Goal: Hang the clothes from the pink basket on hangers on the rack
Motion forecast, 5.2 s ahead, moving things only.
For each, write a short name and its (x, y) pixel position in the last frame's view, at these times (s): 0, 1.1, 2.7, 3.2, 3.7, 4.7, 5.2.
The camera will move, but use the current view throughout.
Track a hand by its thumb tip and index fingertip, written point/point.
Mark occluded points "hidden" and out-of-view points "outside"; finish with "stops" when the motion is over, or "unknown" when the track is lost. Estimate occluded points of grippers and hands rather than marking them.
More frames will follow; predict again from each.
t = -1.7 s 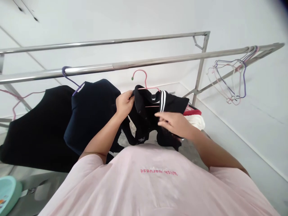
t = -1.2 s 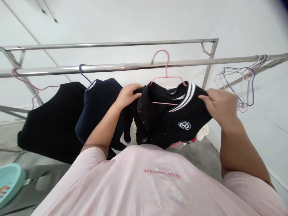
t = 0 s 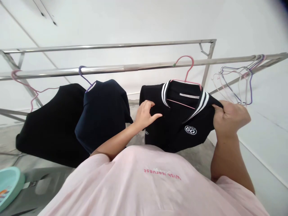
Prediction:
black jacket with striped collar: (178, 120) (162, 116) (141, 112) (142, 114) (142, 115) (112, 122) (121, 110)
pink hanger: (185, 82) (158, 77) (138, 80) (137, 79) (137, 83) (106, 83) (109, 82)
navy sweater: (104, 114) (104, 114) (104, 114) (104, 114) (104, 114) (87, 113) (80, 113)
left hand: (162, 114)/(154, 107) (154, 101)/(145, 97) (137, 96)/(136, 100) (139, 101)/(139, 104) (95, 105)/(91, 103) unknown
right hand: (212, 103)/(214, 105) (182, 95)/(183, 95) (151, 136)/(151, 135) unknown

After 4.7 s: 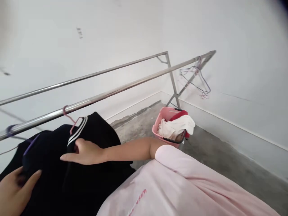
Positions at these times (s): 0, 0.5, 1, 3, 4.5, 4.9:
black jacket with striped collar: (94, 162) (98, 144) stops
white hanger: (191, 76) (191, 76) (183, 74) (118, 115) stops
white lace top: (169, 128) (169, 128) (169, 128) (164, 112) (162, 147) (154, 140)
right hand: (58, 165)/(75, 154) (188, 76)/(192, 71) (183, 77)/(179, 82) (166, 102)/(167, 103) unknown

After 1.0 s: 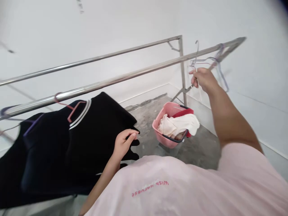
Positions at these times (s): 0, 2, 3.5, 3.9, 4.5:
white hanger: (196, 67) (117, 106) stops
white lace top: (171, 125) (166, 109) (159, 144) (151, 137) (151, 125)
left hand: (136, 133)/(139, 134) (156, 135)/(149, 123) (160, 131)/(164, 133) (138, 122)/(144, 120) (136, 117)/(135, 113)
right hand: (196, 71)/(189, 76) (171, 97)/(172, 99) unknown

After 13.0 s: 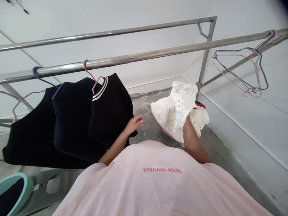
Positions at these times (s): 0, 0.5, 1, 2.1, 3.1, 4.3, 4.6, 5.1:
white hanger: hidden hidden hidden (224, 109) (182, 101) (158, 88) (159, 86) (161, 97)
white lace top: hidden (168, 119) (172, 114) (176, 108) (161, 121) (146, 113) (148, 113) (156, 117)
left hand: (144, 121)/(144, 117) (153, 116)/(150, 116) (141, 110)/(138, 112) (139, 113)/(137, 120) (149, 109)/(149, 104) (138, 92)/(138, 93) (137, 90)/(138, 91) (142, 97)/(143, 97)

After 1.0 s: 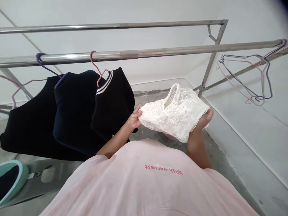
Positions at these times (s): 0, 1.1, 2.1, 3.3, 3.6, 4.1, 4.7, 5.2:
white hanger: hidden (228, 114) (187, 102) (163, 87) (165, 85) (165, 96) (164, 101) (165, 100)
white lace top: (175, 114) (179, 109) (164, 120) (149, 111) (150, 111) (159, 116) (157, 119) (164, 121)
left hand: (144, 107)/(140, 110) (141, 110)/(138, 117) (152, 107)/(153, 103) (142, 89)/(143, 90) (142, 87)/(143, 88) (146, 95)/(147, 95) (151, 101)/(150, 102) (146, 104)/(147, 98)
right hand: (210, 106)/(201, 111) (271, 117)/(264, 117) (203, 98)/(197, 102) (184, 117)/(187, 111) (169, 118)/(169, 115) (182, 111)/(181, 112) (169, 108)/(173, 111) (177, 109)/(181, 112)

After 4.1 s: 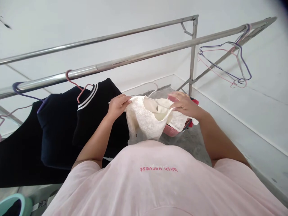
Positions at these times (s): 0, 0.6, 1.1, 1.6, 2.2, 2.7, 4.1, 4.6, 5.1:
white hanger: (151, 98) (154, 103) (156, 101) (151, 93) (155, 92) (165, 88) (123, 83) (120, 89) (118, 87)
white lace top: (148, 119) (151, 122) (158, 122) (155, 119) (158, 123) (173, 127) (137, 120) (128, 112) (127, 112)
left hand: (131, 101)/(133, 100) (138, 106)/(139, 107) (136, 109)/(135, 103) (130, 97)/(130, 100) (135, 94)/(135, 97) (131, 100)/(132, 97) (132, 125)/(134, 124) (134, 136)/(135, 135) (138, 143)/(138, 143)
right hand: (170, 109)/(170, 110) (158, 109)/(162, 110) (165, 108)/(170, 111) (173, 109)/(174, 98) (170, 116)/(171, 114) (185, 124)/(184, 116) (121, 114)/(124, 112) (123, 137)/(123, 126) (162, 123)/(162, 119)

